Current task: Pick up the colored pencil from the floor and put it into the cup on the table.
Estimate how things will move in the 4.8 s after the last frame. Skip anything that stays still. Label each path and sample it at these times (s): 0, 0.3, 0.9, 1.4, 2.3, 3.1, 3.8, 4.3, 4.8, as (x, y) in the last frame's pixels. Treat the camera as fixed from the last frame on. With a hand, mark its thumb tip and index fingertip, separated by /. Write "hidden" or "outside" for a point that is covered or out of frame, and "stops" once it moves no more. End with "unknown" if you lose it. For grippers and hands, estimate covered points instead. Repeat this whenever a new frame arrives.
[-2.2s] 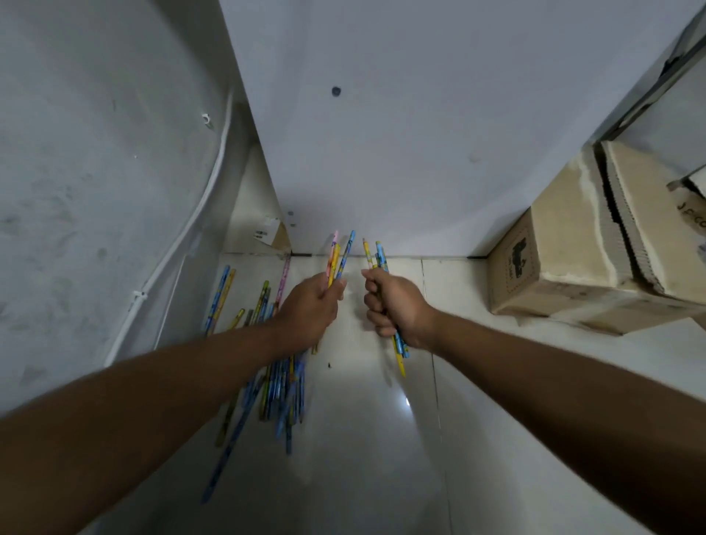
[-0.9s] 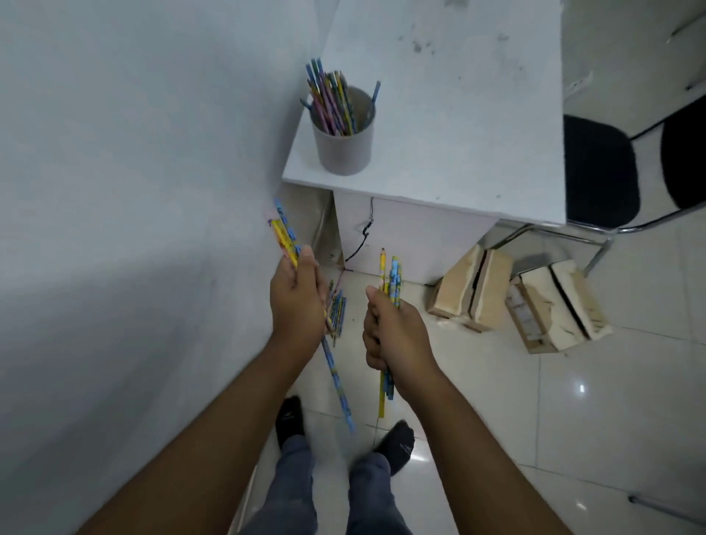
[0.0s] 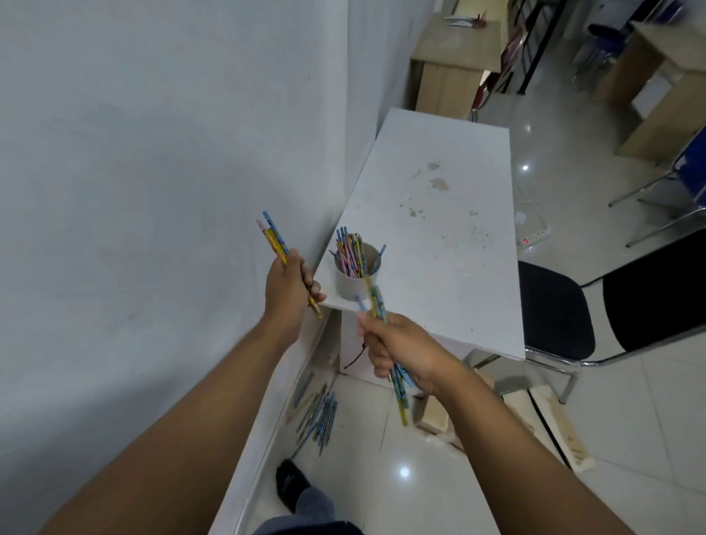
bunch of yellow, pink and blue pencils: (289, 265) (326, 256) (345, 259) (364, 217) (347, 250) hidden hidden hidden hidden
bunch of blue and yellow pencils: (388, 347) (379, 281) (365, 252) (376, 203) (353, 248) hidden hidden hidden hidden
left hand: (293, 252)/(302, 268) (332, 255)/(333, 275) (358, 258)/(360, 270) (341, 227)/(345, 252) (325, 248)/(326, 258) (317, 330)/(318, 333) (321, 385)/(318, 382) (287, 418)/(285, 415) (295, 433)/(296, 431)
right hand: (358, 311)/(362, 335) (370, 244)/(358, 258) (348, 225)/(341, 246) (366, 184)/(362, 196) (352, 222)/(349, 215) (391, 330)/(390, 316) (420, 411)/(418, 398) (387, 438)/(387, 431) (354, 445)/(357, 439)

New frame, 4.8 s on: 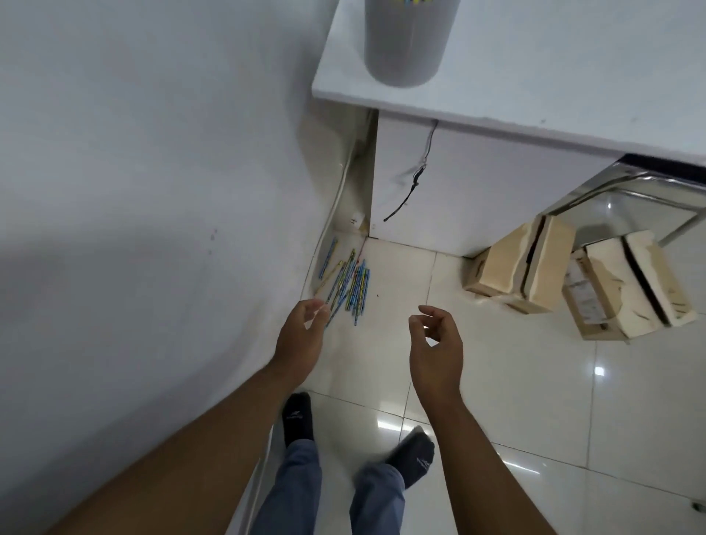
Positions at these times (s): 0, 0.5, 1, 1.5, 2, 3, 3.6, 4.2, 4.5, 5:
bunch of pink, yellow and blue pencils: hidden (352, 276) (352, 276) (358, 278) (360, 278) (363, 276) (368, 279) (375, 293) (379, 299) (380, 299)
bunch of mostly blue pencils: hidden (361, 294) (361, 294) (373, 298) (375, 299) (384, 293) (401, 293) (422, 284) stops
left hand: (325, 307)/(325, 305) (342, 304)/(339, 300) (365, 280)/(348, 271) (368, 283)/(352, 271) (367, 279)/(356, 277) (366, 272)/(363, 275) (370, 272)/(371, 276) (384, 285)/(383, 289) (391, 291)/(388, 297) (404, 301)/(389, 298)
right hand: (416, 318)/(420, 310) (387, 307)/(391, 305) (374, 284)/(380, 282) (375, 292)/(385, 289) (367, 294)/(384, 287) (380, 288)/(381, 288) (396, 275)/(391, 280) (420, 262)/(418, 265) (413, 267)/(407, 270) (414, 269)/(408, 271)

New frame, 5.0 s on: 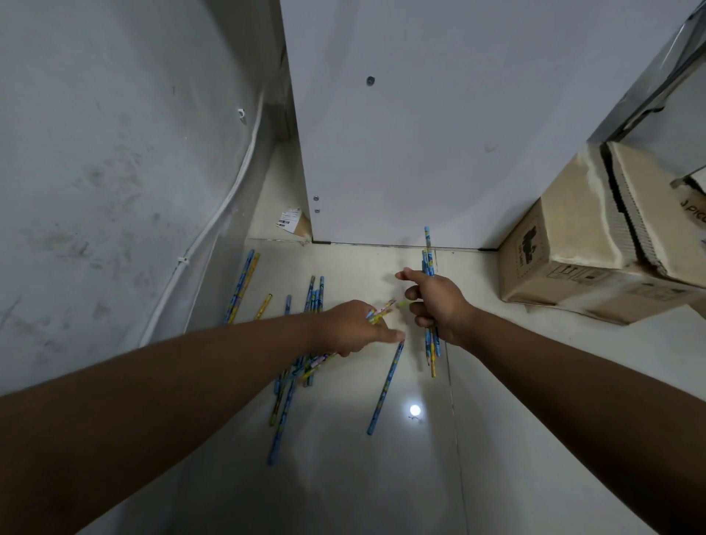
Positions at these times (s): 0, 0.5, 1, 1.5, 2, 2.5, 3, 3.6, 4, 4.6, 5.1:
bunch of pink, yellow and blue pencils: (353, 330) (379, 344) (341, 290) (509, 211) hidden hidden hidden hidden hidden hidden hidden
bunch of mostly blue pencils: (430, 303) (458, 314) (462, 310) hidden hidden hidden hidden hidden hidden hidden hidden
left hand: (406, 334)/(373, 334) (400, 363)/(393, 361) (358, 258)/(357, 271) (505, 71)/(537, 63) unknown
right hand: (407, 271)/(397, 279) (438, 279)/(428, 289) (435, 270)/(456, 287) unknown

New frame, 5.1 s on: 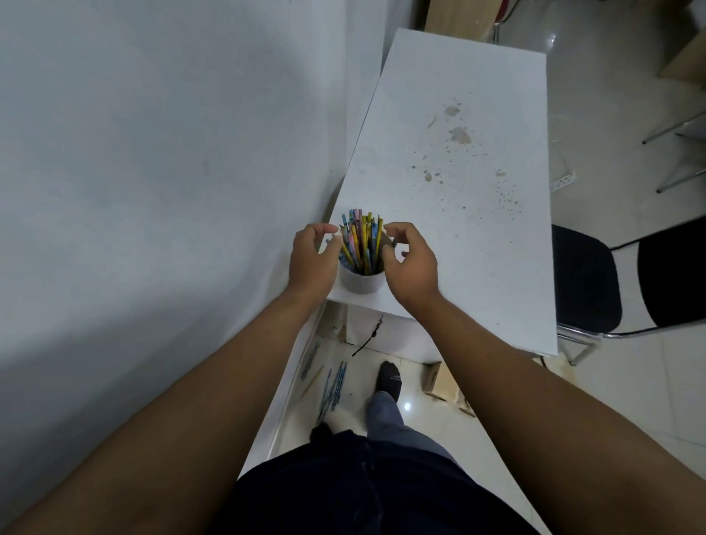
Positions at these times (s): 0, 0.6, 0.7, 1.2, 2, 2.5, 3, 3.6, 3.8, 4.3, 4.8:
bunch of yellow and blue pencils: (310, 361) (310, 361) (310, 361) (310, 361) (310, 361) (310, 361) (310, 361) (316, 367) (317, 365) (319, 360) (329, 376)
left hand: (336, 237)/(337, 231) (345, 328)/(345, 318) (346, 344)/(346, 334) (332, 478)/(330, 464) (302, 440)/(301, 431) (313, 413)/(313, 406) (317, 387)/(314, 375) (322, 374)/(312, 363) (321, 369)/(314, 367) (325, 364)/(320, 368) (338, 398)/(327, 384)
right hand: (390, 248)/(387, 234) (426, 359)/(424, 339) (432, 376)/(430, 357) (454, 499)/(453, 476) (390, 460)/(394, 443) (360, 425)/(364, 414) (355, 405)/(358, 399) (354, 387)/(356, 381) (348, 389)/(349, 382) (357, 387)/(356, 383) (360, 388)/(360, 384)

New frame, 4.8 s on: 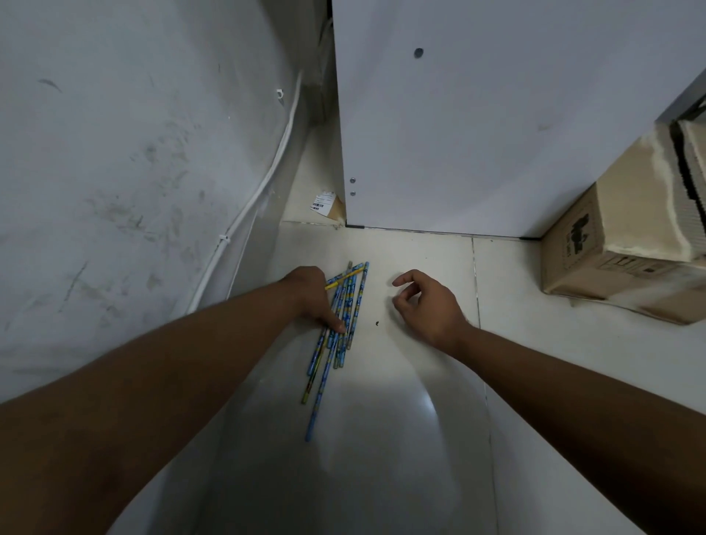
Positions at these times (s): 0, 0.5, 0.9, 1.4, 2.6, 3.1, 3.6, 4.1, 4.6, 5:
bunch of yellow and blue pencils: (320, 289) (325, 291) (303, 254) (318, 242) (326, 315) (327, 324) (336, 304) (363, 322) (393, 314) (366, 287)
bunch of blue pencils: (350, 312) (356, 313) (368, 315) (403, 331) (443, 327) (448, 327) (446, 320) (441, 277) (442, 249) (444, 239)
left hand: (349, 330)/(317, 307) (347, 296)/(331, 309) (323, 250)/(314, 267) (335, 236)/(318, 269) (343, 344)/(325, 334) (345, 328)/(333, 320) (358, 285)/(352, 297) (403, 277)/(390, 308) (394, 253)/(404, 286) (383, 232)/(372, 264)
right hand: (399, 299)/(395, 289) (345, 295)/(374, 296) (352, 303)/(371, 291) (390, 298)/(391, 288) (415, 292)/(414, 294) (421, 292)/(420, 295) (437, 290)/(422, 284) (446, 246)/(435, 228) (430, 220)/(431, 228) (419, 212)/(450, 233)

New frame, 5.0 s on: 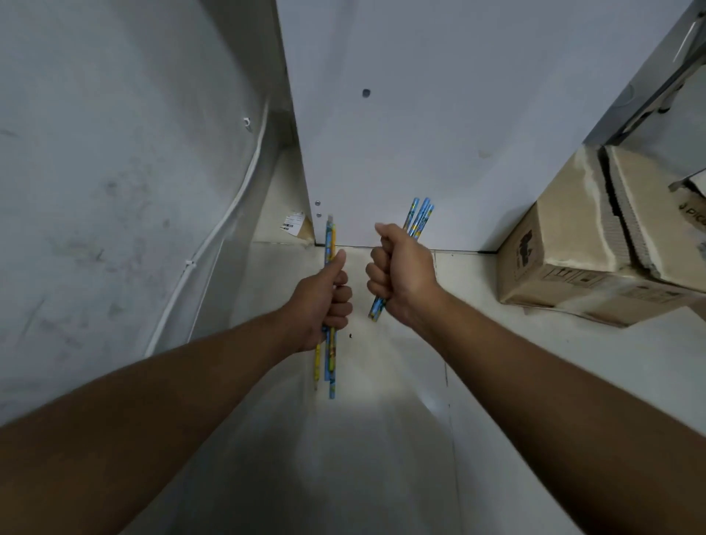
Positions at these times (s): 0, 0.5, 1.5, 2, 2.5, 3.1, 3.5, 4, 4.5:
bunch of yellow and blue pencils: (329, 306) (311, 347) hidden hidden hidden hidden hidden hidden hidden
bunch of blue pencils: (402, 258) (471, 310) hidden hidden hidden hidden hidden hidden hidden
left hand: (345, 253)/(335, 284) (361, 253)/(325, 290) unknown
right hand: (376, 234)/(403, 254) (420, 249)/(488, 273) unknown

